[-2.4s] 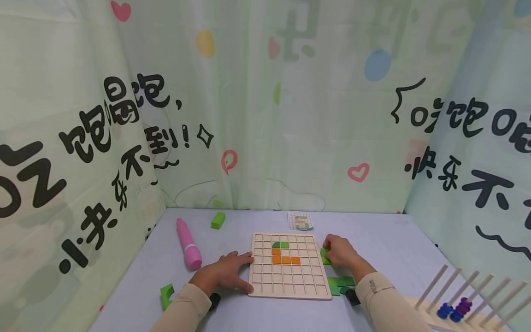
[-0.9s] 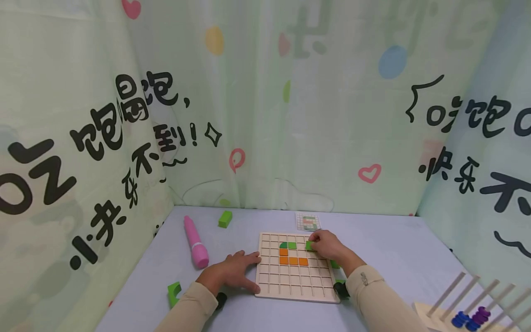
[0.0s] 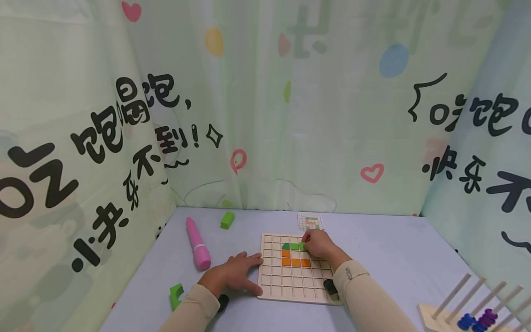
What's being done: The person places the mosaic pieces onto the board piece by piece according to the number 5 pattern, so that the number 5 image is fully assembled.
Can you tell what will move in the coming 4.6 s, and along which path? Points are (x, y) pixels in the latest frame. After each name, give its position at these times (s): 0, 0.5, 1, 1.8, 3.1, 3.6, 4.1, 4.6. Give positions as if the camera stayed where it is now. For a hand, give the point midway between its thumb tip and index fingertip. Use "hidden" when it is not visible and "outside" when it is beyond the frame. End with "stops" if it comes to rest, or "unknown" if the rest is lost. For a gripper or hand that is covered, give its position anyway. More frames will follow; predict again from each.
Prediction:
light green square tile: (338, 265) (338, 265) (338, 265) (337, 265) (335, 255) (316, 249) (313, 247) (311, 247)
right hand: (310, 242) (312, 242) (330, 247) (342, 263) (342, 251) (324, 244) (319, 242) (319, 242)

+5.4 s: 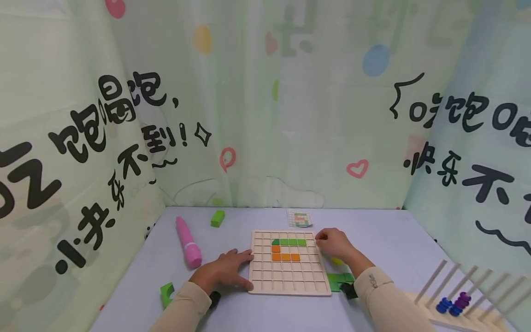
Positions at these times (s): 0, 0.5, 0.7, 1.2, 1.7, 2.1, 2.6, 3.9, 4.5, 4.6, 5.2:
yellow quarter-circle tile: (337, 262) (334, 260) (335, 260) (338, 259) (334, 252) (324, 250) (308, 250) (304, 258) stops
right hand: (322, 239) (340, 256) (341, 258) (342, 259) (338, 254) (327, 249) (314, 250) (311, 254) (318, 255) (322, 257) (345, 274)

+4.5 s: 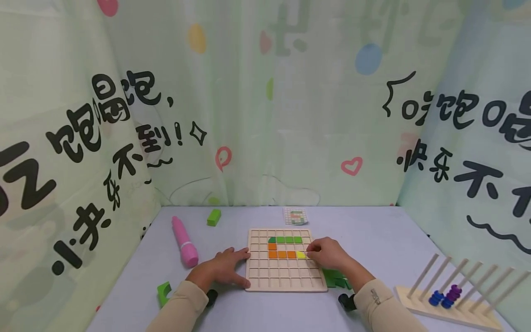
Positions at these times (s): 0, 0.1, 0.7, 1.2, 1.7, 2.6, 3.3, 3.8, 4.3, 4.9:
green square tile: (335, 273) (335, 273) (335, 273) (337, 274) (335, 270) (303, 261) stops
right hand: (313, 252) (318, 253) (340, 269) (342, 271) (343, 266) (312, 257) (310, 259) (313, 256) (344, 268) (354, 276)

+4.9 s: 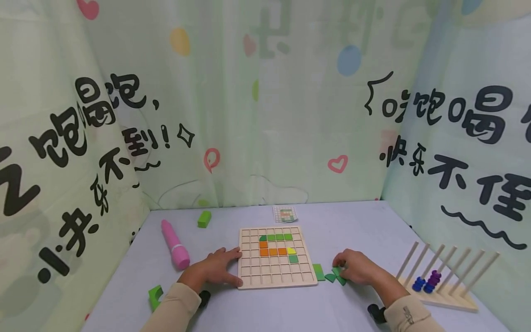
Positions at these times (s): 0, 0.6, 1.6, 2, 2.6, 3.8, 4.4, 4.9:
green square tile: (336, 271) (338, 270) (307, 260) (295, 265) stops
right hand: (343, 268) (344, 266) (314, 257) (304, 261) (302, 263) (327, 267) (333, 275) (336, 276)

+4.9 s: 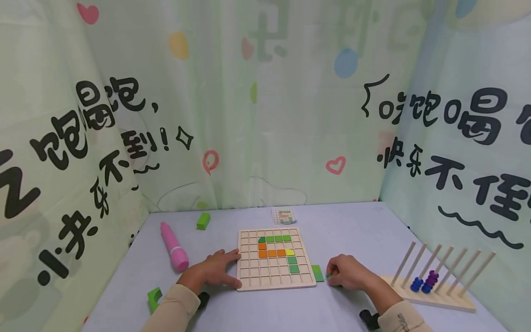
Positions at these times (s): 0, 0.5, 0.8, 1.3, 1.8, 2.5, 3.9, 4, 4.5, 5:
dark green quarter-circle tile: (329, 276) (314, 269) (302, 274) (295, 277) stops
green square tile: (319, 278) (319, 278) hidden hidden hidden hidden (318, 277) (318, 277) (315, 274) (292, 275)
right hand: (334, 277) (323, 269) (311, 270) (303, 272) (302, 274) (309, 263) (325, 276) (326, 276) (323, 269) (301, 271)

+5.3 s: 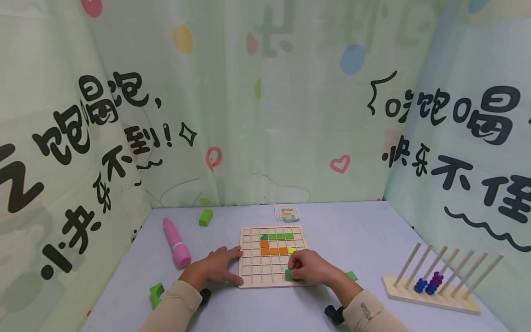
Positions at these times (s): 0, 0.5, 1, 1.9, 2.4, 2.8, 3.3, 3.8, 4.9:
green square tile: (352, 276) (352, 276) (352, 276) (350, 275) (349, 275) (351, 275) (350, 269) (318, 266) (277, 275)
right hand: (298, 270) (296, 273) (295, 274) (326, 266) (353, 271) (355, 274) (354, 265) (325, 262) (284, 272)

